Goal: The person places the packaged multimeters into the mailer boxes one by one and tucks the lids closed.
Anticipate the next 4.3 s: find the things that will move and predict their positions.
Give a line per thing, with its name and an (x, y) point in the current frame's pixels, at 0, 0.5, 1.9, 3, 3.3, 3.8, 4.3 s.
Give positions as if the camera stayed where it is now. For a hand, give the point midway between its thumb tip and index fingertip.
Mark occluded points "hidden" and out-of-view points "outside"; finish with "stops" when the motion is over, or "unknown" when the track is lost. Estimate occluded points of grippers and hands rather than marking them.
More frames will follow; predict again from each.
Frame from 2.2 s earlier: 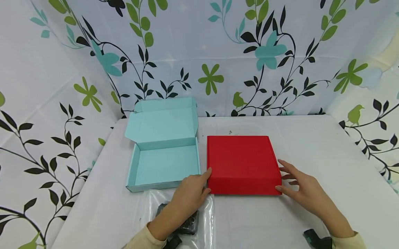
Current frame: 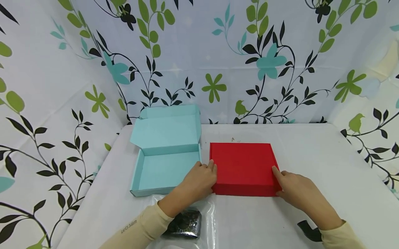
light blue mailer box: (168, 160) (168, 160) (168, 160) (170, 163) (170, 165) (170, 170) (170, 171)
multimeter in clear plastic packaging: (181, 224) (181, 224) (181, 224) (178, 225) (179, 227) (181, 237) (181, 231)
left hand: (211, 177) (212, 177) (175, 164) (132, 170) (133, 174) stops
right hand: (271, 183) (272, 184) (253, 181) (176, 231) (178, 229) (177, 238) (178, 232)

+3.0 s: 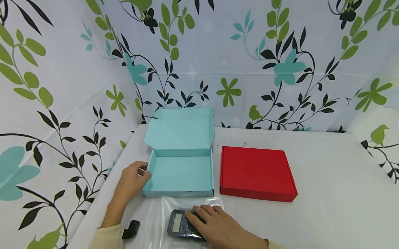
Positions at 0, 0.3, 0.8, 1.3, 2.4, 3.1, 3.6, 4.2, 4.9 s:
light blue mailer box: (181, 163) (182, 166) (181, 170) (181, 172) stops
multimeter in clear plastic packaging: (189, 225) (190, 228) (191, 238) (192, 233) (190, 207) (185, 198) (182, 195) stops
left hand: (145, 168) (146, 172) (147, 170) (147, 172) (146, 184) stops
right hand: (185, 232) (187, 230) (186, 239) (188, 232) (189, 205) (183, 197) (180, 195) stops

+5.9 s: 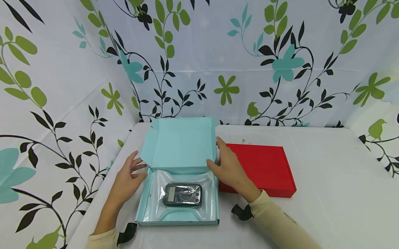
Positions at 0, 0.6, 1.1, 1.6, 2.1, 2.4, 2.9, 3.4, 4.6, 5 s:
light blue mailer box: (180, 172) (179, 172) (179, 173) (178, 173) (178, 175) (177, 178) (177, 180) (178, 180) (178, 185) (178, 187)
left hand: (139, 161) (140, 160) (142, 161) (139, 161) (139, 166) (138, 171) (138, 172) (137, 170) (130, 167) (131, 171)
right hand: (208, 148) (212, 145) (213, 147) (215, 149) (213, 155) (214, 162) (212, 163) (212, 158) (212, 160) (210, 163)

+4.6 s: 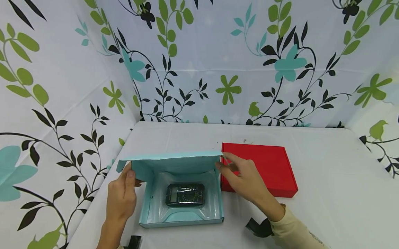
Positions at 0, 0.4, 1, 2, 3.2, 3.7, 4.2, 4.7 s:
light blue mailer box: (180, 184) (180, 187) (180, 190) (181, 191) (182, 193) stops
left hand: (132, 166) (133, 170) (133, 173) (118, 184) (123, 201) (125, 206) (128, 210) (132, 214)
right hand: (214, 160) (213, 163) (212, 171) (218, 179) (221, 198) (220, 205) (219, 210) (220, 215)

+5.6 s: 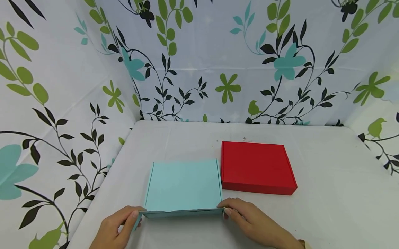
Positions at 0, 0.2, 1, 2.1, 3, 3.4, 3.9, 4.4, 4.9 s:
left hand: (139, 210) (142, 205) (144, 203) (146, 205) (146, 204) (147, 205) (147, 205) (147, 203) (152, 195)
right hand: (218, 211) (218, 204) (220, 202) (217, 205) (217, 205) (218, 205) (218, 205) (218, 202) (216, 195)

